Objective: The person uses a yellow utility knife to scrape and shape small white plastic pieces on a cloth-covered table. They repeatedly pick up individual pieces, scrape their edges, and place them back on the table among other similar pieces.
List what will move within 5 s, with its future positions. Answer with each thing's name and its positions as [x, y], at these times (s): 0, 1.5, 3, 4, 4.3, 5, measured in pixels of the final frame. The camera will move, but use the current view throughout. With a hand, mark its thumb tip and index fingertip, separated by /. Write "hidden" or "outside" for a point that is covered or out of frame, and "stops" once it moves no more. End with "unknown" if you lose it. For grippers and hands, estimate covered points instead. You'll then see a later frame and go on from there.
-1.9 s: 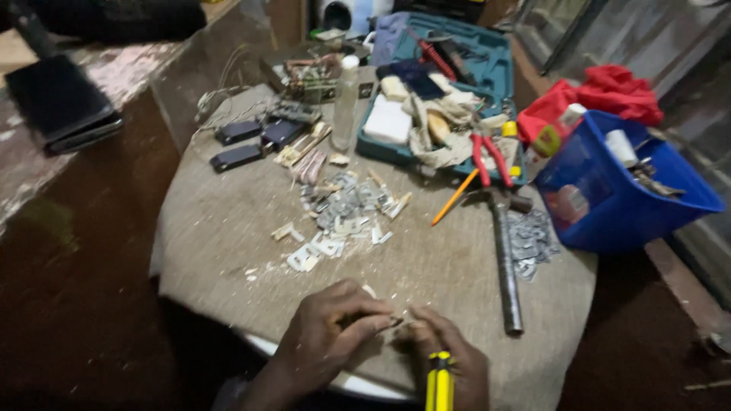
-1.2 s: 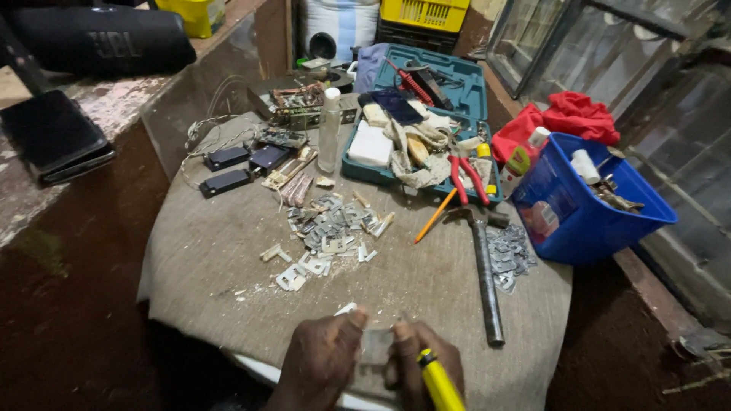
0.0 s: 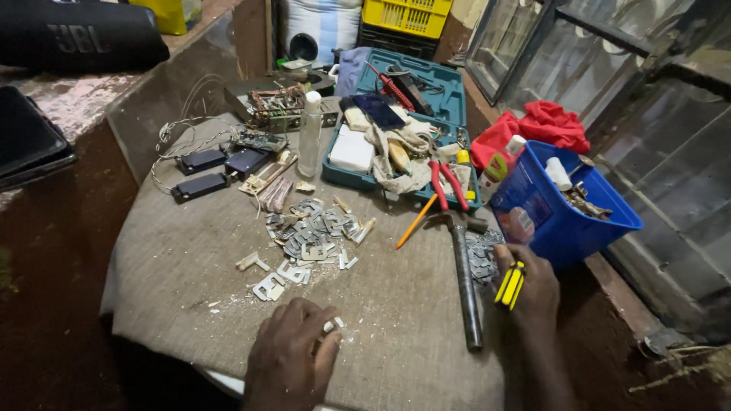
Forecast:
yellow and black screwdriver: [512, 281] [417, 374] [429, 351] [429, 311] [432, 309] [431, 303]
small E-shaped plate with white coating: [332, 325] [360, 335] stops
left hand: [337, 339]/[337, 316] [353, 337]/[364, 328] [352, 328]/[350, 336] [345, 321]/[347, 326] [345, 323]/[345, 330] [345, 323]/[343, 332]
right hand: [499, 250]/[493, 252] [367, 341]/[372, 308] [394, 319]/[389, 291] [376, 334]/[369, 332] stops

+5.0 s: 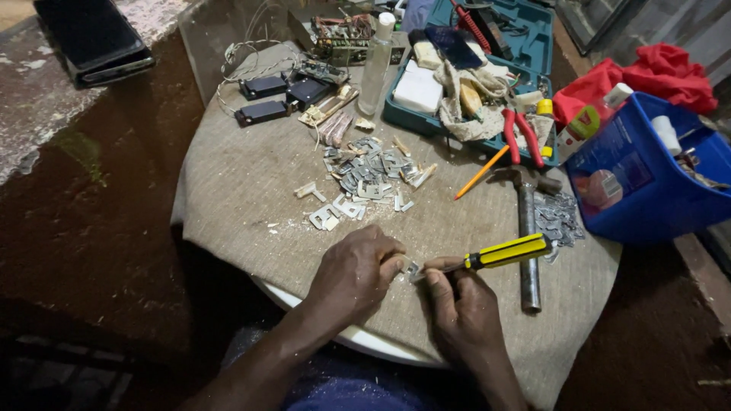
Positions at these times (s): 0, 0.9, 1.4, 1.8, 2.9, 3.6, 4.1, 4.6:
yellow and black screwdriver: [495, 255] [497, 259] [492, 258] [494, 258] [505, 266] [500, 257] [499, 248] [503, 255]

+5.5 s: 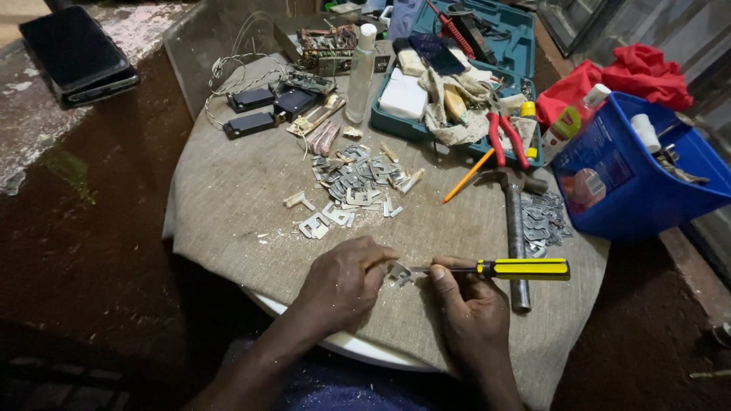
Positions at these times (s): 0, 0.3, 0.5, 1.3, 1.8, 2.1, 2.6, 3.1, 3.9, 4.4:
yellow and black screwdriver: [508, 268] [501, 275] [493, 294] [511, 309] [500, 304] [490, 298] [494, 254] [476, 244] [482, 260] [484, 257]
small E-shaped plate with white coating: [400, 274] [397, 274] [396, 275] [394, 279] [400, 277] [402, 277] [409, 270] [436, 272] [432, 276] [429, 279]
left hand: [384, 264]/[396, 258] [381, 269]/[400, 260] [389, 270]/[402, 260] [389, 265]/[399, 264] [392, 284]/[400, 263] [394, 279]/[400, 271] [401, 276]/[403, 276] [397, 265]/[381, 281] [424, 286]/[422, 280] [414, 278]/[413, 280]
right hand: [434, 272]/[430, 265] [431, 276]/[430, 268] [424, 281]/[425, 278] [437, 278]/[439, 278] [427, 283]/[430, 289] [421, 283]/[418, 284] [453, 270]/[432, 271] [449, 264]/[439, 273] [448, 282]/[434, 273] [440, 285]/[432, 273]

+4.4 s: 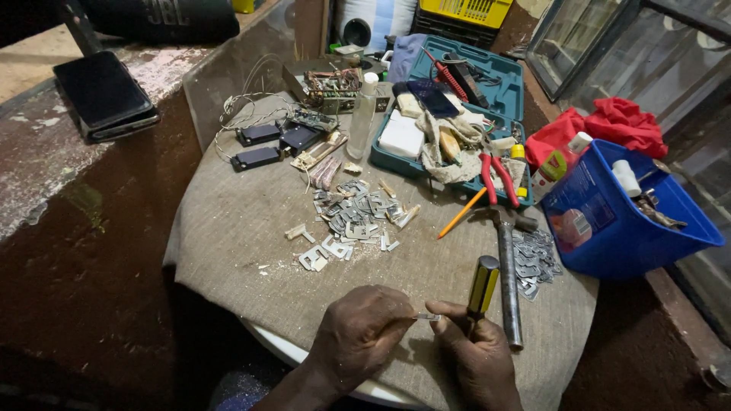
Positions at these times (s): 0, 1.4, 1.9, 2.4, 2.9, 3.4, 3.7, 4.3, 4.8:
yellow and black screwdriver: [481, 295] [457, 288] [456, 288] [459, 285] [432, 288] [434, 294] [434, 286] [565, 244] [559, 246]
small E-shaped plate with white coating: [313, 259] [313, 259] [313, 259] [313, 259] [313, 259] [313, 259] [313, 259] [328, 259] [331, 248]
left hand: [414, 316]/[413, 318] [424, 346]/[426, 324] [426, 349]/[426, 329] [417, 328]/[417, 320] [412, 326]/[406, 327] [412, 316]/[412, 321] [415, 318]/[417, 322] [323, 260]/[322, 254] [325, 251]/[328, 253]
right hand: [438, 322]/[430, 309] [424, 319]/[413, 313] [424, 319]/[415, 311] [432, 322]/[424, 315] [428, 320]/[420, 331] [428, 324]/[428, 334] [433, 317]/[427, 334] [554, 267]/[544, 278] [540, 266]/[529, 270]

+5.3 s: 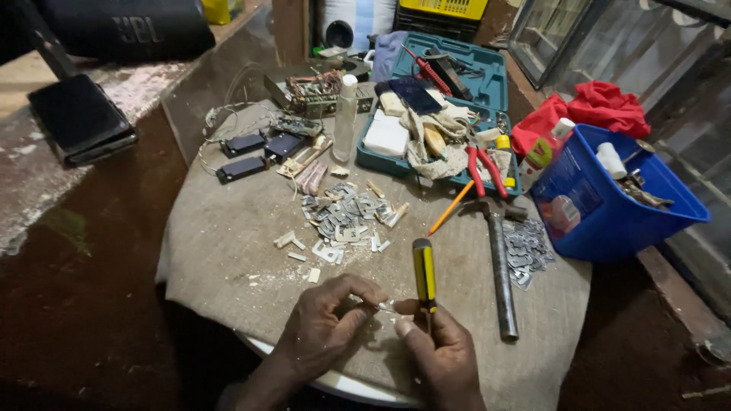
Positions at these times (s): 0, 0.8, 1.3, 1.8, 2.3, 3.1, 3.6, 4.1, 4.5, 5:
yellow and black screwdriver: [425, 282] [419, 278] [420, 273] [423, 270] [490, 280] [480, 285] [452, 265] [475, 271] [457, 273] [458, 280]
small E-shaped plate with white coating: [387, 308] [379, 311] [384, 310] [385, 311] [376, 322] stops
left hand: [370, 310]/[376, 305] [382, 320]/[384, 292] [377, 308]/[390, 297] [371, 311]/[393, 298] [370, 311]/[390, 301] [379, 317]/[392, 310] stops
right hand: [402, 324]/[396, 310] [398, 319]/[392, 317] [402, 312]/[399, 322] [405, 309]/[401, 319] [456, 309]/[432, 307] [411, 310]/[406, 307] [403, 304]/[398, 307] [415, 302]/[408, 307] [405, 308]/[400, 309] [402, 309]/[396, 311]

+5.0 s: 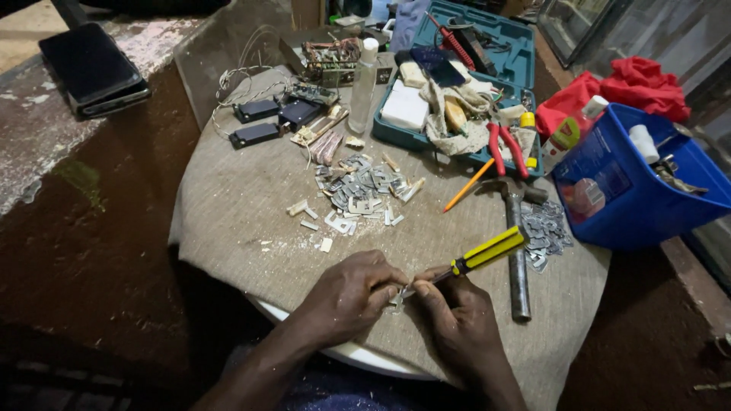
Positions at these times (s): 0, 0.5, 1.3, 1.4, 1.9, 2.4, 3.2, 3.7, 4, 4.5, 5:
yellow and black screwdriver: [480, 256] [473, 390] [459, 385] [456, 383] [451, 379] [445, 378] [446, 374] [443, 369] [441, 369] [507, 345] [503, 339]
left hand: [396, 290]/[408, 286] [391, 288]/[400, 278] [408, 363]/[400, 307] [408, 359]/[401, 306] [407, 365]/[403, 309] [407, 370]/[404, 312] [404, 369]/[404, 312] [405, 367]/[404, 313] [402, 366]/[403, 313] [422, 366]/[405, 317] [393, 323]/[385, 308]
right hand: [420, 282]/[414, 283] [415, 329]/[428, 328] [422, 337]/[424, 332] [419, 338]/[421, 331] [415, 333]/[419, 328] [417, 329]/[419, 327] [418, 324]/[420, 324] [414, 327]/[418, 322] [411, 331]/[414, 322] [442, 302]/[442, 301] [444, 319]/[447, 313]

